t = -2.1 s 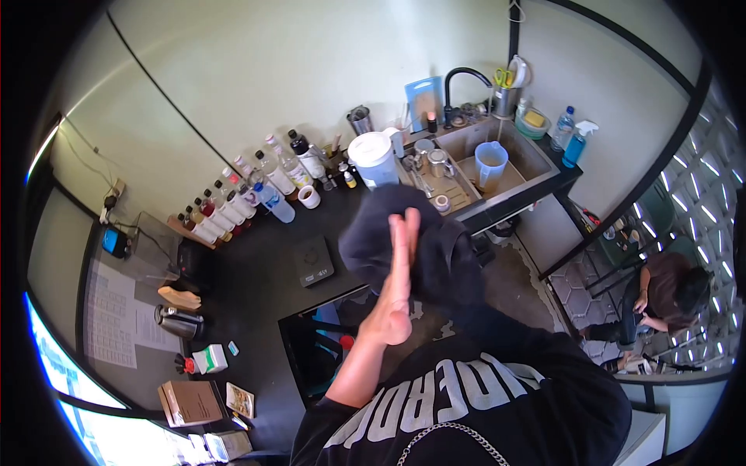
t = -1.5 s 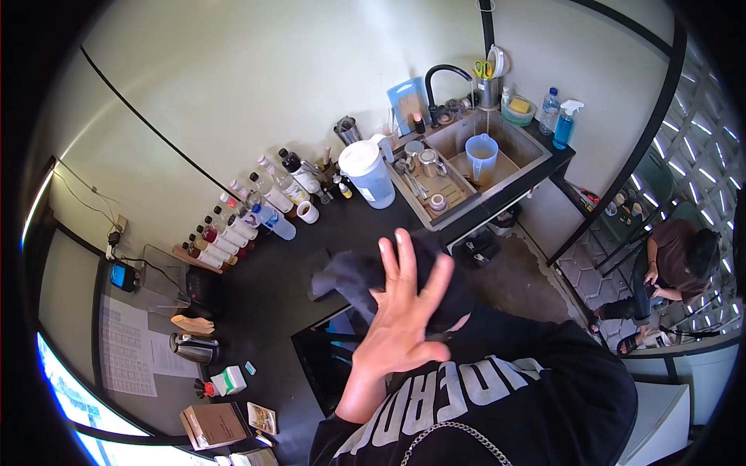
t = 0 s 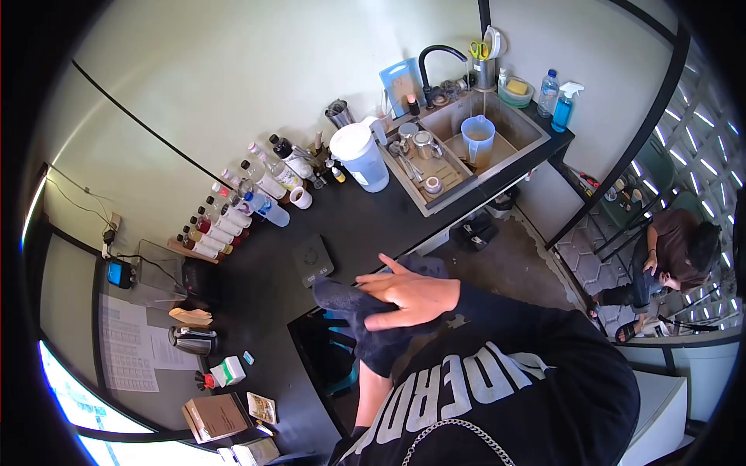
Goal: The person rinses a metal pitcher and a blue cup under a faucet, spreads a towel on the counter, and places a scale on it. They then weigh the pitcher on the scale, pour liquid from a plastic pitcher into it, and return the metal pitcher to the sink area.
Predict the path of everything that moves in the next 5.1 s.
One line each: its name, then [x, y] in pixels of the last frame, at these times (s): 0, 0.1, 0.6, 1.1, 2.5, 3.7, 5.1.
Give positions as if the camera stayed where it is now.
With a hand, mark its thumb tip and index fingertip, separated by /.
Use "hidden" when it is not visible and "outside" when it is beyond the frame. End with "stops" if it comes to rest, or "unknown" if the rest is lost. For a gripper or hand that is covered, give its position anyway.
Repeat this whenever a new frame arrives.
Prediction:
dark gray cloth: [367, 317] [365, 317] [369, 328] [445, 293] [526, 200] [507, 145] [515, 137]
left hand: [384, 304]/[363, 273] [386, 304]/[362, 271] [419, 314]/[390, 278] [444, 295]/[417, 253] [501, 224]/[500, 216] [491, 159]/[489, 158] [509, 155]/[508, 159]
right hand: [376, 328]/[369, 304] [391, 344]/[375, 309] [378, 272]/[331, 291] [403, 298]/[385, 286] [553, 199]/[549, 195] [517, 131]/[519, 127] [460, 81]/[455, 87]

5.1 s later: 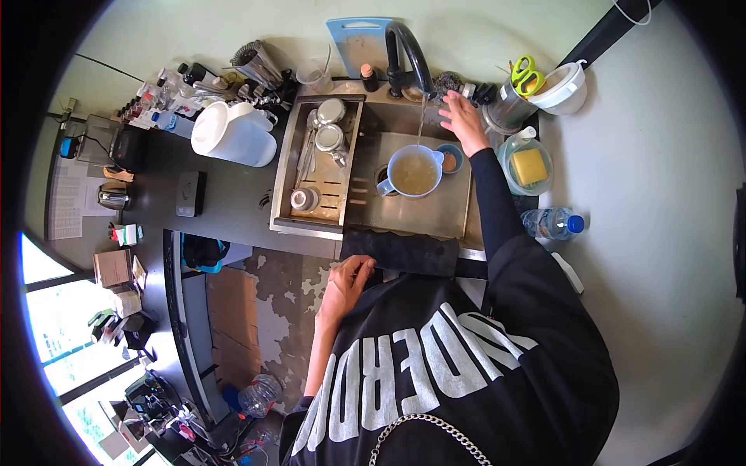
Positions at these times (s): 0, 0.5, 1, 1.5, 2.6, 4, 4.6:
blue plastic measuring jug: [414, 171] [414, 171] [414, 171] [414, 171] [414, 171] [450, 206] [449, 204]
left hand: [370, 264]/[370, 262] [382, 261]/[381, 259] [386, 262]/[386, 260] [393, 263]/[376, 276] [396, 260]/[377, 273] [385, 227]/[383, 229] [377, 214]/[376, 219]
right hand: [450, 94]/[447, 92] [434, 81]/[432, 82] [442, 80]/[440, 82] [434, 84]/[432, 87] [472, 62]/[447, 65] [464, 218]/[457, 228] [434, 77]/[428, 58]

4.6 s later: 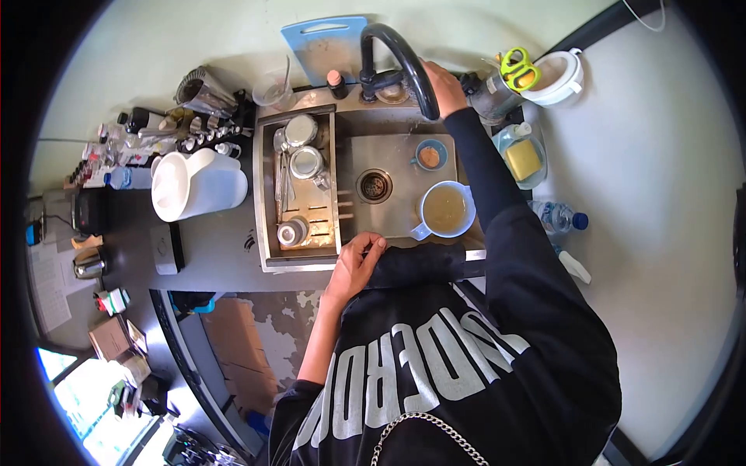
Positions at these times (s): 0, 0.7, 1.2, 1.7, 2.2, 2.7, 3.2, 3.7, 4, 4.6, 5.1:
blue ceramic cup: [430, 155] [426, 160] [401, 176] [403, 166] [403, 159] [396, 168] [409, 159] [414, 173] [413, 164] [412, 158] [405, 157]
left hand: [381, 243]/[379, 247] [384, 238]/[384, 243] [392, 184]/[372, 180] [380, 155]/[395, 171] [380, 156]/[386, 150] [387, 170]/[379, 153] [423, 178]/[412, 159] [407, 168]/[403, 162] [419, 176]/[409, 168] [423, 180]/[412, 166] [376, 146]/[394, 148]
right hand: [415, 77]/[405, 55] [434, 156]/[425, 144] [409, 172]/[403, 170] [405, 141]/[411, 174] [414, 139]/[402, 156] [407, 144]/[399, 164] [419, 138]/[407, 147] [410, 140]/[422, 174] [413, 145]/[408, 172] [428, 139]/[410, 148] [410, 147]/[405, 144]

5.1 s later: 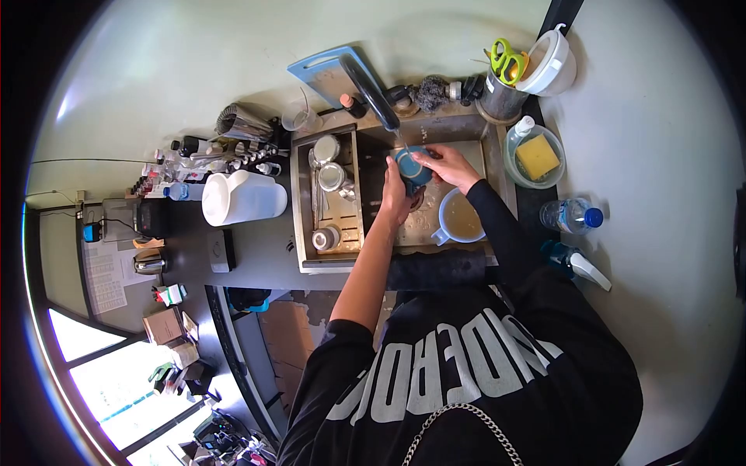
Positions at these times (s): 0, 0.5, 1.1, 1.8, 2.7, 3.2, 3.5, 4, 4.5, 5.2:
blue ceramic cup: [413, 165] [410, 162] [403, 163] [408, 166] [366, 190] [364, 207] [366, 220] [373, 225] [384, 230] [409, 205]
left hand: [388, 158]/[410, 158] [402, 166]/[398, 152] [376, 159]/[419, 160] [430, 188]/[393, 153] [371, 207]/[360, 172] [388, 219]/[339, 198] [390, 237]/[341, 208] [393, 245]/[352, 209] [387, 255]/[374, 207] [328, 281]/[326, 247]
right hand: [415, 156]/[417, 154] [413, 189]/[419, 143] [401, 190]/[414, 133] [421, 192]/[434, 149] [429, 99]/[431, 84] [401, 77]/[404, 80] [400, 67]/[401, 72] [400, 204]/[402, 201] [401, 228]/[404, 221] [406, 209]/[407, 214]

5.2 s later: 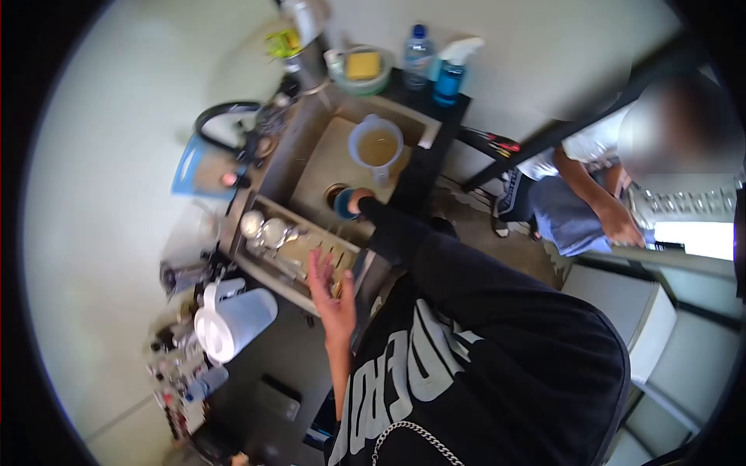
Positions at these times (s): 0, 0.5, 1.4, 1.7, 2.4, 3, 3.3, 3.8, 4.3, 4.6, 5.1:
light blue towel: [571, 216] [571, 216] [606, 259] [591, 241] [601, 327] [556, 453] outside outside outside outside outside
left hand: [346, 274]/[314, 252] [355, 272]/[332, 245] [530, 291]/[508, 256] [547, 289]/[514, 252] [525, 313]/[505, 286] [525, 380]/[524, 366] [516, 391]/[514, 376] [523, 429]/[522, 417] outside outside outside
right hand: [349, 208]/[353, 210] [340, 203]/[347, 204] [584, 261]/[589, 266] [589, 239]/[613, 241] [604, 288]/[598, 277] [557, 391]/[558, 377] [546, 425]/[547, 411] [548, 429]/[542, 415] [535, 439]/[542, 431] outside outside

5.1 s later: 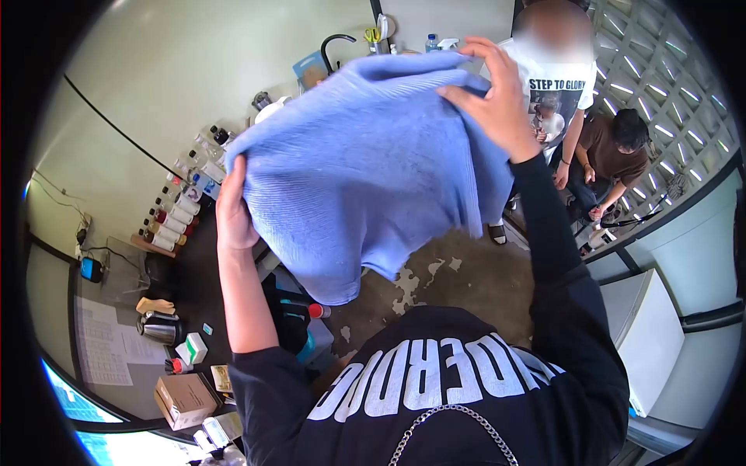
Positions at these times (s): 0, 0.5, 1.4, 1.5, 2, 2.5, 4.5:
light blue towel: [367, 169] [353, 183] [337, 227] [344, 232] [405, 241] [384, 224] [330, 198]
left hand: [236, 162]/[264, 148] [252, 177]/[241, 168] [272, 215]/[282, 203] [276, 223]/[289, 213] [302, 245]/[323, 244] [266, 225]/[272, 224] [212, 236]/[232, 205]
right hand: [443, 86]/[453, 58] [468, 121]/[456, 97] [452, 217]/[427, 232] [453, 211]/[425, 219] [509, 172]/[499, 172] [482, 169]/[476, 171] [455, 158]/[431, 154]

